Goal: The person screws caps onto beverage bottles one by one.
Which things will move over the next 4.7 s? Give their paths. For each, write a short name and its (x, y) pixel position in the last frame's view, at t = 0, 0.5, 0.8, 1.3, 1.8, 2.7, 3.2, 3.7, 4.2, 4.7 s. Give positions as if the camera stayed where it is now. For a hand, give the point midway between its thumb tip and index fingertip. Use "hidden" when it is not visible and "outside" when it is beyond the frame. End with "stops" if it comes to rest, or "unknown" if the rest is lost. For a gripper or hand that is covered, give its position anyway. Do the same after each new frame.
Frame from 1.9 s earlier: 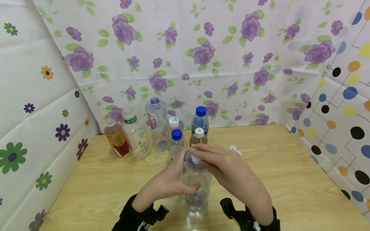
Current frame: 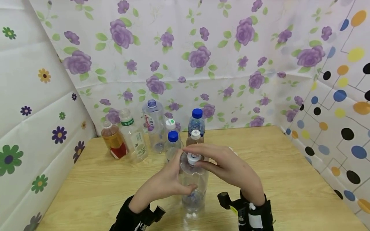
tall clear unlabeled bottle: (194, 182) (194, 182) (194, 183) (182, 186) (143, 158) (152, 154) stops
white cap with red print: (194, 158) (193, 160) (188, 157) (181, 152) (137, 132) (145, 129) stops
clear bottle with green neck band: (134, 137) (134, 137) (134, 137) (134, 137) (134, 137) (134, 137) (134, 137) (130, 133) (130, 132) (123, 128)
left hand: (193, 164) (195, 166) (195, 165) (180, 164) (141, 142) (133, 134) (120, 128) (127, 131) (128, 130) (121, 124)
right hand: (189, 156) (187, 158) (187, 157) (206, 143) (224, 135) (234, 136) (230, 137) stops

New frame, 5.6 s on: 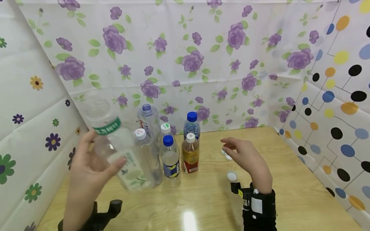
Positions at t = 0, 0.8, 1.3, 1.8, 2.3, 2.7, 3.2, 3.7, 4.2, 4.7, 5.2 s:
clear bottle with green neck band: (120, 146) (193, 179) (196, 176) stops
wide white cap: (232, 176) (232, 176) (232, 176) (232, 176) (229, 168) (225, 150) (209, 142) (201, 146) (196, 153) stops
left hand: (117, 142) (197, 171) (199, 170) (200, 166) stops
right hand: (219, 144) (228, 156) (228, 168) (224, 172) (221, 163) (220, 147) (207, 141) (201, 148) (199, 156) (201, 157) (198, 153)

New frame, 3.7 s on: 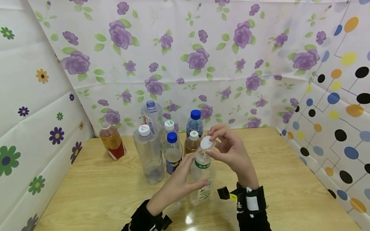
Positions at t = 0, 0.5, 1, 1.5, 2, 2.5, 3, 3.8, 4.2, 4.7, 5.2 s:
wide white cap: (208, 143) (202, 150) stops
right hand: (206, 146) (204, 154) (206, 155) (203, 151) (201, 153) (199, 152) (200, 153) (202, 155) (199, 154) (198, 154) (203, 155)

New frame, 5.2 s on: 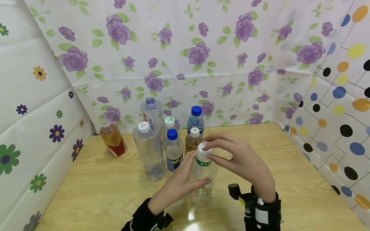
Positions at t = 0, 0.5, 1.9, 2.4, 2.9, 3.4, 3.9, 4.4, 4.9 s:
right hand: (203, 152) (200, 152) (203, 152) (201, 151) (200, 151) (203, 154) (204, 154) (201, 152) (214, 140)

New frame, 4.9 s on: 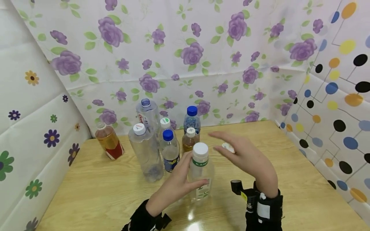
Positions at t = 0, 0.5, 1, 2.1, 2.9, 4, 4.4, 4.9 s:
clear bottle with green neck band: (201, 174) (201, 166) stops
wide white cap: (201, 150) (201, 141) stops
bottle with gold and red label: (109, 142) (109, 142) (109, 142) (109, 142) (108, 141) (101, 137) (91, 126) (84, 127)
left hand: (202, 162) (204, 155) (196, 152) (94, 137) (108, 140) (100, 133) (92, 125) (89, 125)
right hand: (210, 140) (225, 133) (224, 134) (219, 136) stops

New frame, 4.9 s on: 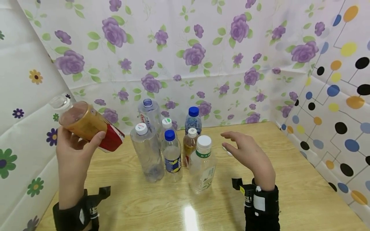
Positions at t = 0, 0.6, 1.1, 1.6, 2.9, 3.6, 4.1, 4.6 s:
bottle with gold and red label: (90, 125) (126, 139) (180, 174) (192, 179) (199, 186) stops
small white cap: (224, 148) (224, 148) (224, 148) (224, 148) (224, 148) (226, 150) (226, 151) (228, 140)
left hand: (92, 124) (129, 139) (180, 167) (191, 173) (198, 180) stops

